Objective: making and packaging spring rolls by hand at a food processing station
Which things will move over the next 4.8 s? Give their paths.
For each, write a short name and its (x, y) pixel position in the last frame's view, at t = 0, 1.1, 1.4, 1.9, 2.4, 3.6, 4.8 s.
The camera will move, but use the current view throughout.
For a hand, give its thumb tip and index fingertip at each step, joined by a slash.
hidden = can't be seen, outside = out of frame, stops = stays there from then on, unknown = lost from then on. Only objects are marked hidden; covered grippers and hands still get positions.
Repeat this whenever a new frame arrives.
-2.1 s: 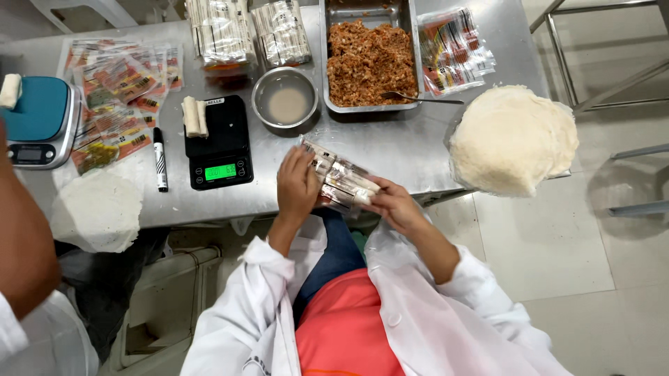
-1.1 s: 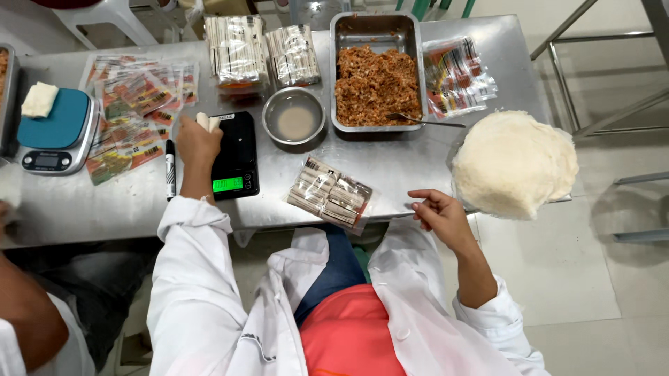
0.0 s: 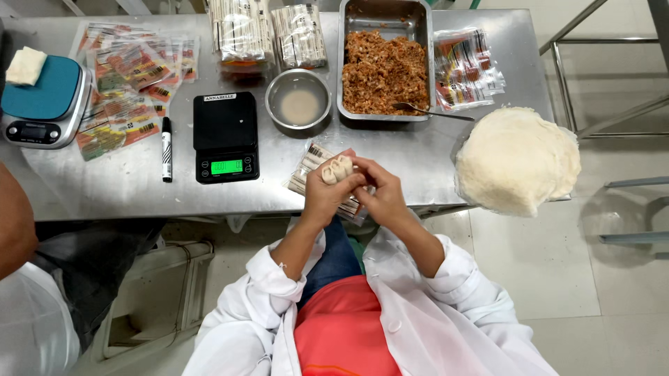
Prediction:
clear plastic pack of spring rolls: (311, 172) (349, 186) (349, 183) (356, 179) (362, 181) (347, 184) (339, 181)
bunch of white spring rolls: (337, 169) (409, 216) (391, 183) (383, 170) (374, 172) hidden hidden
left hand: (363, 177)/(350, 151) (341, 162)/(343, 150) (336, 167)/(337, 154) (334, 171)/(331, 157) (333, 170)/(331, 157) (373, 169)/(373, 158) (320, 169)/(309, 149)
right hand: (349, 186)/(350, 159) (417, 216)/(405, 200) (397, 190)/(402, 173) (384, 180)/(391, 164) (382, 177)/(381, 163) (388, 172)/(395, 153) (363, 188)/(366, 187)

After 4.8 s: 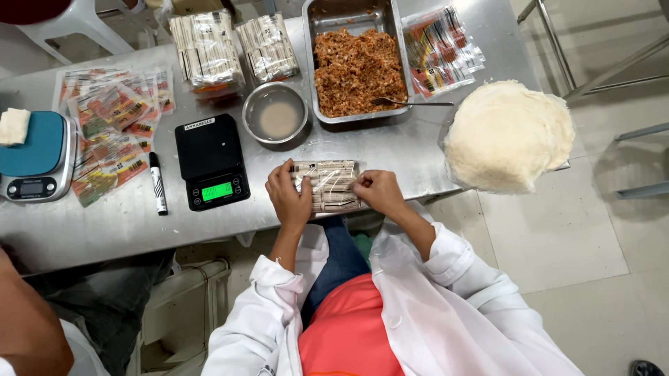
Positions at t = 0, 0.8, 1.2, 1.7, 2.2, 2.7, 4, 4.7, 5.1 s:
clear plastic pack of spring rolls: (327, 186) (332, 141) (257, 33) (267, 41) stops
thin round spring roll wrapper: hidden hidden hidden hidden hidden hidden (350, 166) (353, 171) (365, 179)
left hand: (306, 178)/(291, 160) (276, 195)/(268, 180) (292, 194)/(276, 178) (303, 182)/(292, 167) (420, 239)/(415, 192) (357, 186)/(361, 176) (347, 214)/(338, 205) (329, 195)/(328, 189) (326, 198)/(323, 195)
right hand: (352, 189)/(356, 187) (365, 108)/(369, 137) (249, 46)/(249, 55) (328, 227)/(326, 185) (458, 179)/(461, 162) (460, 168)/(464, 168) (350, 215)/(351, 208) (363, 185)/(359, 185) (371, 167)/(368, 168)

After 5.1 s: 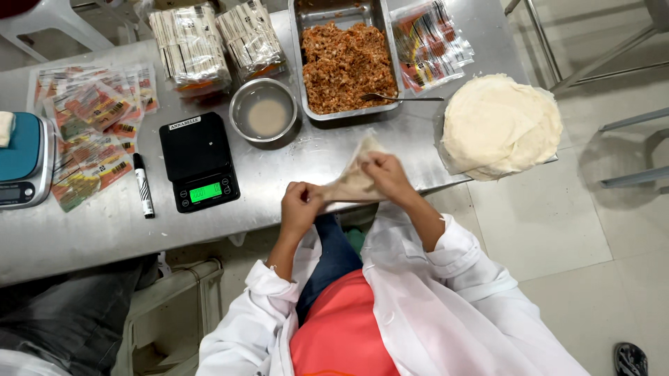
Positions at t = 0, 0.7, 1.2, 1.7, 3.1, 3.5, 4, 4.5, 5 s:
thin round spring roll wrapper: (355, 175) (366, 165) (397, 163) (463, 138) (500, 125) stops
thin round spring roll wrapper: hidden hidden hidden (357, 164) (348, 160) (347, 160) (350, 160) (350, 166) (354, 187)
left hand: (317, 196)/(314, 192) (341, 184)/(350, 167) (319, 161)/(324, 175) (324, 156)/(325, 156) (332, 190)/(329, 183) (330, 194)/(329, 183) (336, 194)/(333, 184) (332, 188)/(328, 183) (361, 202)/(359, 185)
right hand: (362, 163)/(359, 164) (373, 156)/(373, 152) (421, 138)/(421, 142) (475, 131)/(474, 124) (337, 198)/(337, 191) (340, 192)/(338, 190) (338, 194)/(339, 185) (357, 177)/(352, 174) (360, 168)/(347, 161)

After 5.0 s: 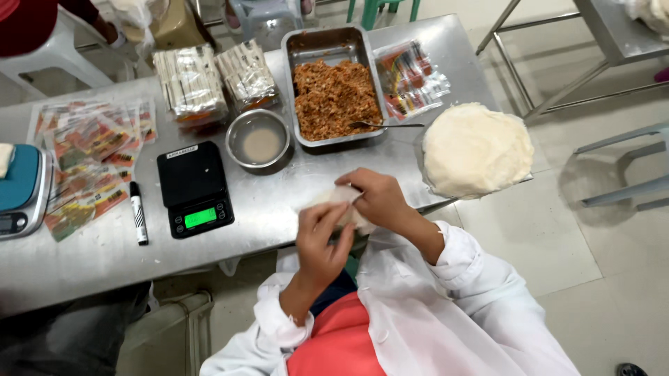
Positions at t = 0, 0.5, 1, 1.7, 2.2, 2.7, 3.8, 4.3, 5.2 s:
thin round spring roll wrapper: (343, 205) (353, 204) (353, 216) (466, 148) (474, 147) stops
thin round spring roll wrapper: hidden hidden hidden (342, 181) (331, 184) (332, 181) (333, 181) (333, 186) (330, 196)
left hand: (350, 219)/(348, 203) (321, 201)/(325, 191) (340, 213)/(330, 199) (309, 174)/(310, 191) (297, 199)/(305, 201) (326, 226)/(320, 213) (322, 220)/(321, 223) (321, 211)/(316, 206) (304, 216)/(309, 209)
right hand: (349, 189)/(336, 182) (371, 186)/(368, 185) (357, 189)/(352, 184) (498, 126)/(502, 145) (335, 201)/(332, 193) (327, 224)/(327, 219) (334, 207)/(334, 203) (333, 203)/(331, 206) (344, 186)/(335, 180)

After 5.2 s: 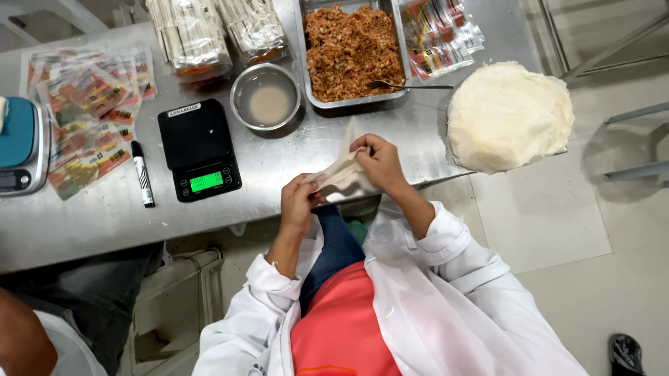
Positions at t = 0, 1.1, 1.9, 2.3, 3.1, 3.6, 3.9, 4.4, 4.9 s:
metal fork: (409, 87) (409, 87) (409, 87) (409, 87) (409, 87) (402, 74) (375, 90) (374, 119) (398, 87)
thin round spring roll wrapper: (345, 167) (361, 174) (498, 122) (511, 117) stops
thin round spring roll wrapper: hidden (326, 186) (331, 179) (349, 184) (347, 159) (345, 157) (345, 161) (347, 159) (356, 148)
scoop of meat filling: hidden hidden hidden hidden hidden hidden (343, 90) (343, 120) hidden
left hand: (316, 186)/(320, 178) (304, 170)/(306, 172) (294, 166)/(300, 177) (310, 163)/(313, 157) (336, 168)/(337, 155) (373, 199)/(349, 149) (360, 206)/(357, 183) (349, 198)/(348, 195) (350, 143)/(343, 134)
right hand: (359, 155)/(350, 148) (386, 152)/(383, 151) (525, 104)/(532, 99) (354, 169)/(339, 170) (353, 163)/(359, 126) (417, 78)/(416, 76) (386, 94)/(386, 87) (394, 128)/(386, 121) (405, 93)/(394, 92)

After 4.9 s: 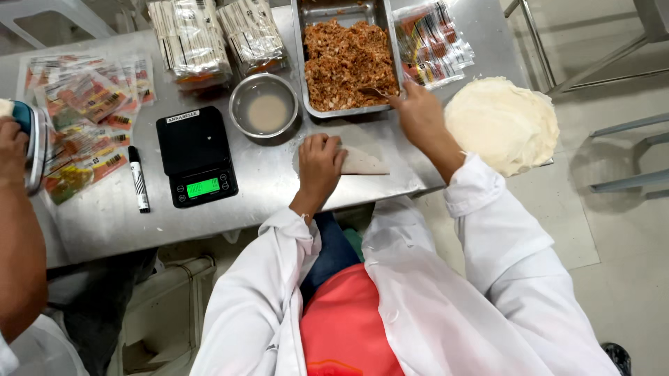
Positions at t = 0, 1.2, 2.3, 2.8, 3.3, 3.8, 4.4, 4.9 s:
thin round spring roll wrapper: (350, 155) (335, 160) (340, 167) (336, 161) (339, 163) (337, 159) (311, 185) (315, 182)
left hand: (344, 150)/(338, 141) (325, 168)/(327, 160) (336, 185)/(337, 181) (339, 178)/(332, 172) (335, 162)/(329, 163) (337, 162)/(334, 152) (301, 186)/(305, 176) (315, 207)/(312, 181)
right hand: (398, 103)/(388, 102) (340, 169)/(331, 165) (357, 161)/(351, 129) (344, 172)/(337, 143) (342, 171)/(331, 144) (339, 162)/(329, 140) (292, 138)/(277, 121) (324, 179)/(306, 175)

